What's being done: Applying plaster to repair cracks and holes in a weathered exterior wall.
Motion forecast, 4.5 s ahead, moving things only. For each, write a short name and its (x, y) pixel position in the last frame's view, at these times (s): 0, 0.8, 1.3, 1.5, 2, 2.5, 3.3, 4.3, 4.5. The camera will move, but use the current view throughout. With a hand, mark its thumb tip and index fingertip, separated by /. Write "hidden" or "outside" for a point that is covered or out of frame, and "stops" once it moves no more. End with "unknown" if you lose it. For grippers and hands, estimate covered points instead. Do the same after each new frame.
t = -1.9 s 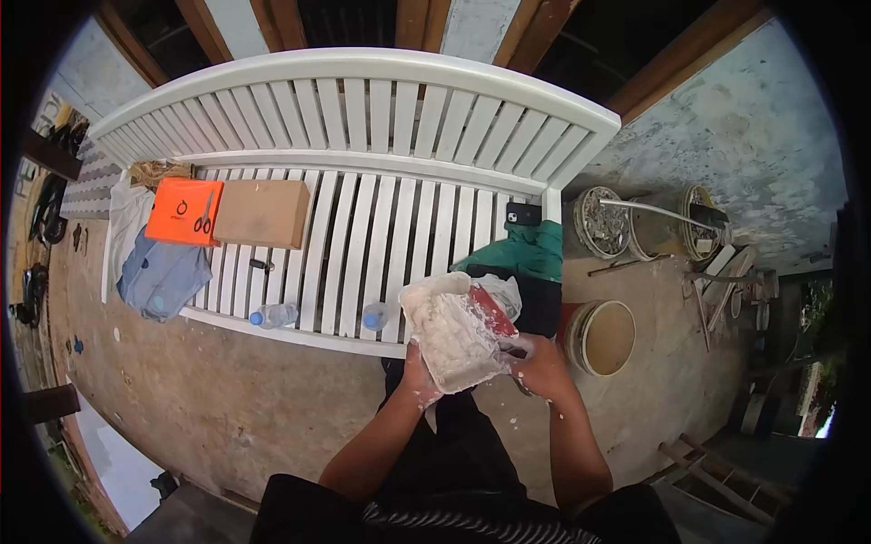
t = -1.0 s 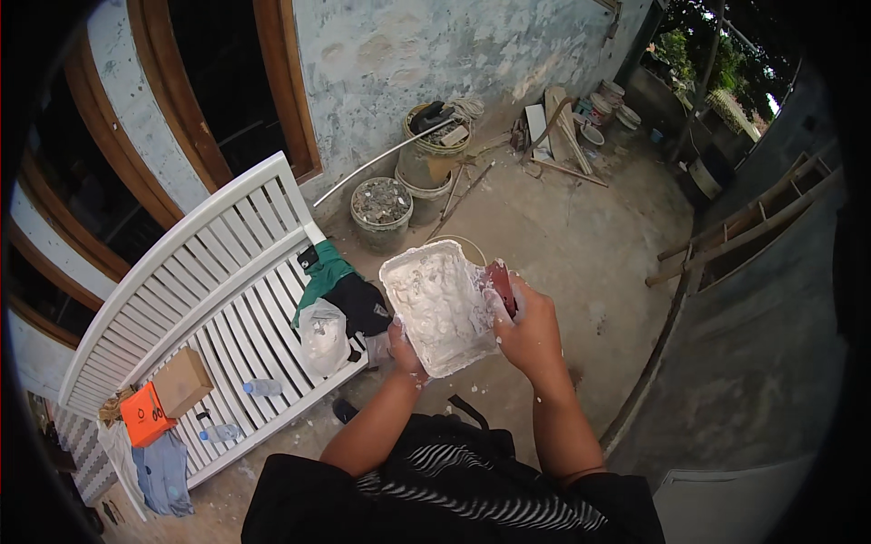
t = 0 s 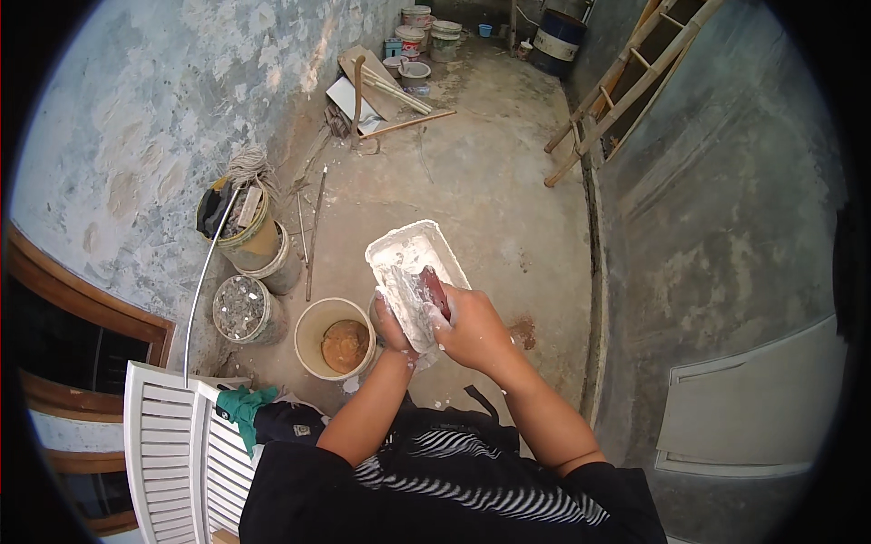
white rectangular plaster tub: (415, 276) (551, 177) (574, 128) (580, 114) (560, 79) (532, 50) (474, 17) outside outside
red-handled putty scraper: (423, 299) (564, 191) (608, 123) (600, 96) (569, 66) (539, 31) (483, 5) outside outside
left hand: (373, 294)/(405, 268) (527, 180)/(546, 173) unknown
right hand: (435, 317)/(431, 300) (576, 194)/(570, 185) (616, 131)/(614, 118) (602, 97)/(603, 92) (572, 67)/(570, 62) (544, 33)/(537, 27) (487, 6)/(482, 2) outside outside

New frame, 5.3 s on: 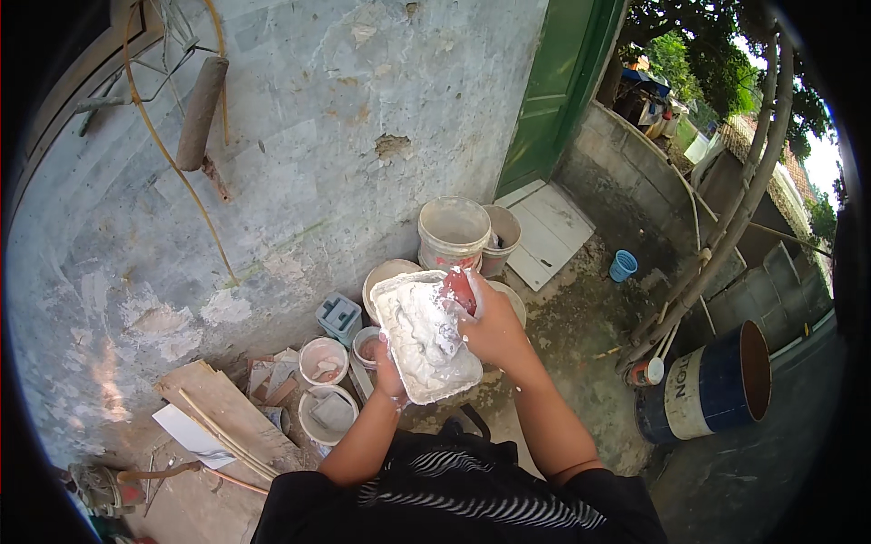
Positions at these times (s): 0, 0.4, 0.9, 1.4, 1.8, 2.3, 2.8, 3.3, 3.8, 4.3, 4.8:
white rectangular plaster tub: (423, 337) (439, 289) (405, 206) (372, 192) (351, 183) (355, 179) (369, 176) (358, 181) (357, 184) stops
red-handled putty scraper: (449, 307) (446, 261) (424, 168) (374, 160) (360, 155) (356, 159) (375, 142) (374, 149) (373, 151) (361, 168) (361, 164)
left hand: (378, 328)/(418, 309) (406, 275)/(436, 264) (372, 197)/(400, 190) (345, 182)/(369, 177) (321, 181)/(345, 169) (332, 178)/(356, 169) (340, 172)/(361, 163) (333, 181)/(352, 174) (326, 191)/(347, 173) (332, 199)/(354, 173) (331, 198)/(352, 172)
right hand: (454, 313)/(462, 275) (456, 267)/(453, 242) (428, 170)/(433, 155) (376, 162)/(379, 146) (366, 157)/(365, 142) (366, 165)/(356, 145) (386, 148)/(381, 129) (381, 153)/(382, 139) (380, 157)/(375, 140) (371, 173)/(366, 163) (367, 164)/(366, 153)

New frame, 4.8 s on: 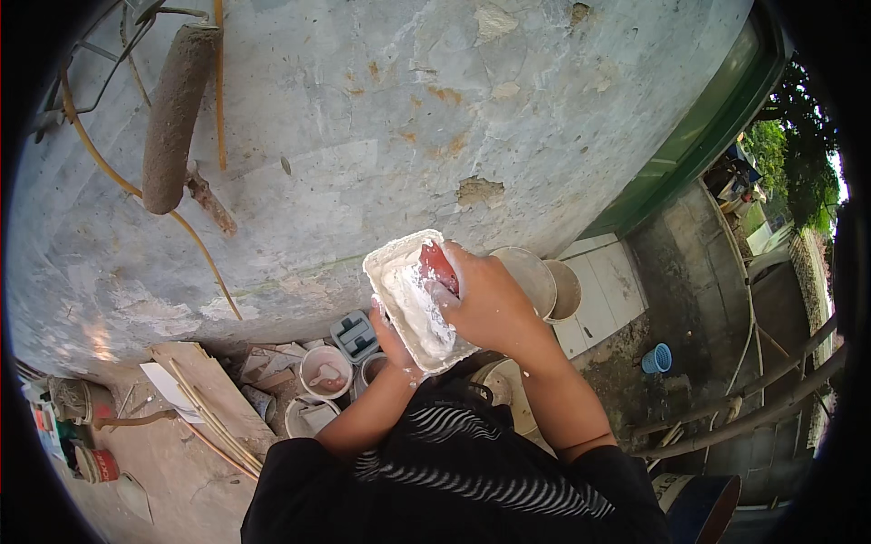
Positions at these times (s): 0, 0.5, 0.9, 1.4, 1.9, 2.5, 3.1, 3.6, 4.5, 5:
white rectangular plaster tub: (418, 302) (430, 307) (432, 306) (424, 307) (429, 312) (440, 311) (424, 297) (419, 304) (409, 301) (429, 317)
red-handled putty scraper: (430, 282) (449, 277) (461, 275) (452, 294) (437, 290) (460, 272) (413, 306) (443, 286) (428, 297) (447, 269)
left hand: (371, 301)/(415, 263) (383, 301)/(426, 271) (381, 303)/(427, 272) (379, 302)/(424, 272) (392, 305)/(431, 282) (395, 306)/(438, 282) (383, 298)/(417, 278) (365, 294)/(409, 268) (353, 297)/(398, 264) (375, 298)/(416, 270)
right hand: (440, 289)/(445, 260) (457, 289)/(456, 259) (471, 283)/(471, 248) (462, 306)/(457, 271) (447, 306)/(437, 271) (470, 283)/(469, 250) (426, 315)/(410, 278) (459, 301)/(454, 266) (442, 306)/(434, 271) (453, 272)/(454, 235)

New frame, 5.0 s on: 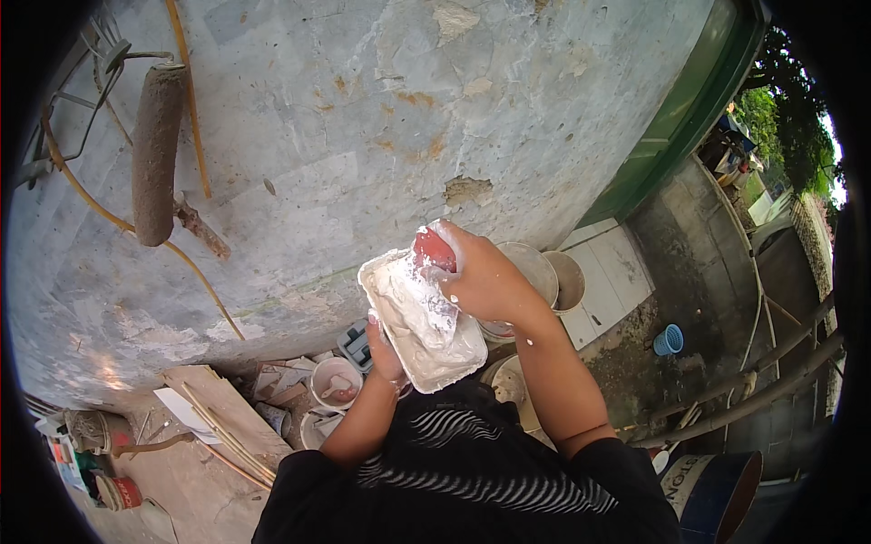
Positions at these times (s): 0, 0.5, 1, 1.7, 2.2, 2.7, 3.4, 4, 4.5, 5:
white rectangular plaster tub: (421, 322) (423, 324) (426, 325) (423, 324) (429, 329) (429, 330) (437, 338) (430, 324) (422, 302) (418, 290)
red-handled putty scraper: (430, 273) (425, 289) (447, 292) (426, 311) (445, 276) (447, 290) (425, 310) (445, 305) (404, 301) (410, 315)
left hand: (365, 309)/(404, 277) (370, 307)/(413, 280) (370, 310)/(413, 283) (367, 309)/(413, 281) (377, 316)/(416, 283) (370, 310)/(426, 278) (387, 296)/(439, 286) (380, 294)/(436, 280) (390, 297)/(426, 285) (382, 299)/(419, 285)
right hand: (436, 276)/(434, 240) (431, 295)/(424, 257) (458, 299)/(443, 251) (441, 317)/(426, 272) (453, 287)/(447, 246) (457, 303)/(444, 262) (448, 319)/(413, 298) (463, 309)/(443, 281) (412, 313)/(408, 278) (415, 329)/(414, 295)

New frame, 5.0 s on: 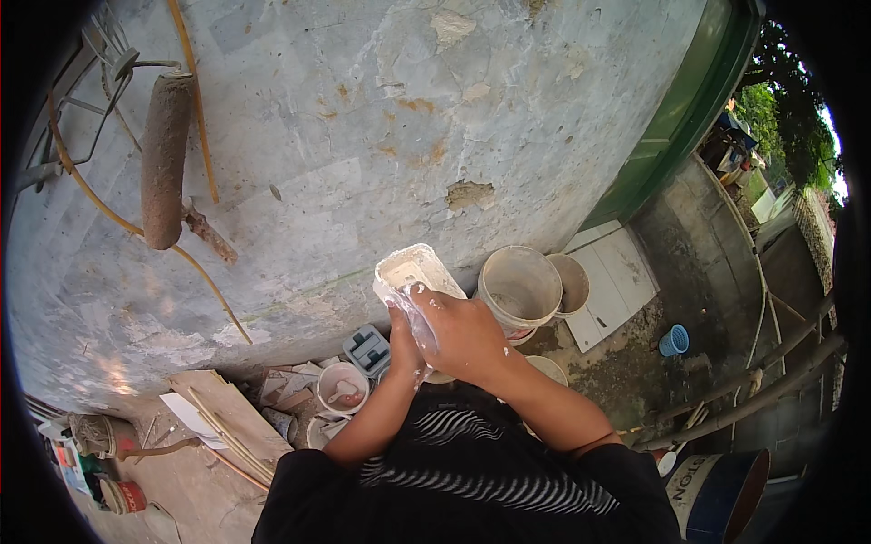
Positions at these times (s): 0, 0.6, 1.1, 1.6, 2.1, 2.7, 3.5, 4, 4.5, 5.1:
white rectangular plaster tub: (421, 292) (411, 295) (404, 300) (404, 301) (412, 301) (419, 308) (421, 312) (427, 321) (416, 320) (417, 311)
red-handled putty scraper: (412, 316) (428, 334) (463, 261) (458, 271) (462, 276) (459, 268) (455, 256) (459, 227) (483, 186) (458, 255)
left hand: (386, 302)/(421, 288) (368, 293)/(404, 274) (347, 291)/(385, 263) (367, 302)/(395, 271) (376, 306)/(405, 272) (376, 310)/(409, 273) (385, 319)/(415, 286) (400, 328)/(422, 296) (372, 319)/(406, 289) (372, 316)/(405, 277)
right hand: (417, 329)/(416, 296) (430, 341)/(427, 321) (474, 256)/(479, 236) (464, 263)/(466, 251) (469, 263)/(468, 254) (470, 257)/(472, 242) (463, 241)/(463, 232) (473, 219)/(474, 203) (497, 177)/(501, 169) (468, 242)/(470, 232)

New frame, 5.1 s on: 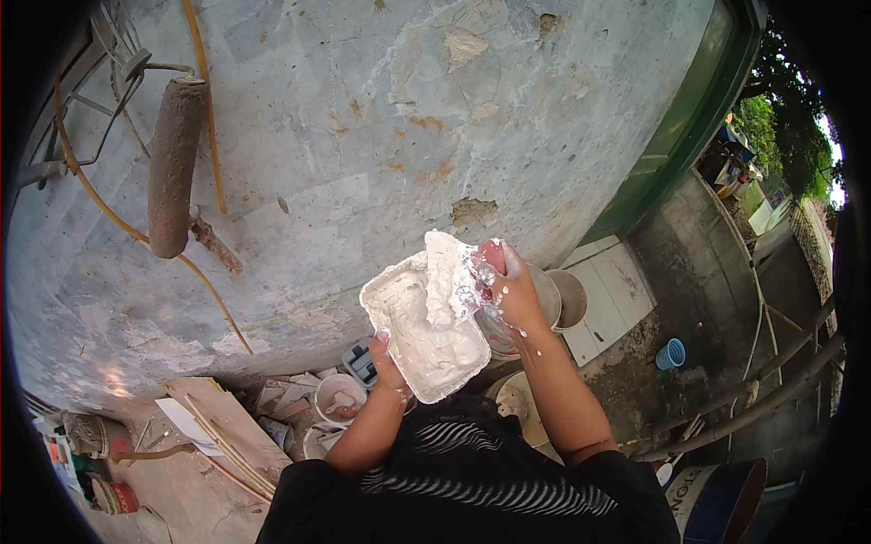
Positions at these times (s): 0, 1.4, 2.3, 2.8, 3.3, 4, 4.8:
white rectangular plaster tub: (425, 328) (432, 330) (414, 329) (413, 331) (406, 334) (398, 326) (420, 326)
red-handled putty scraper: (465, 273) (476, 247) (453, 332) (455, 323) (448, 298) (498, 228) (468, 296)
left hand: (381, 331)/(412, 293) (369, 310)/(418, 290) (356, 306)/(416, 280) (353, 323)/(415, 282) (348, 341)/(397, 280) (336, 329)/(378, 288) (359, 317)/(400, 287)
right hand: (476, 261)/(478, 251) (495, 270)/(489, 257) (496, 352)/(464, 342) (495, 354)/(474, 339) (483, 330)/(470, 315) (514, 246)/(512, 230) (484, 317)/(477, 302)

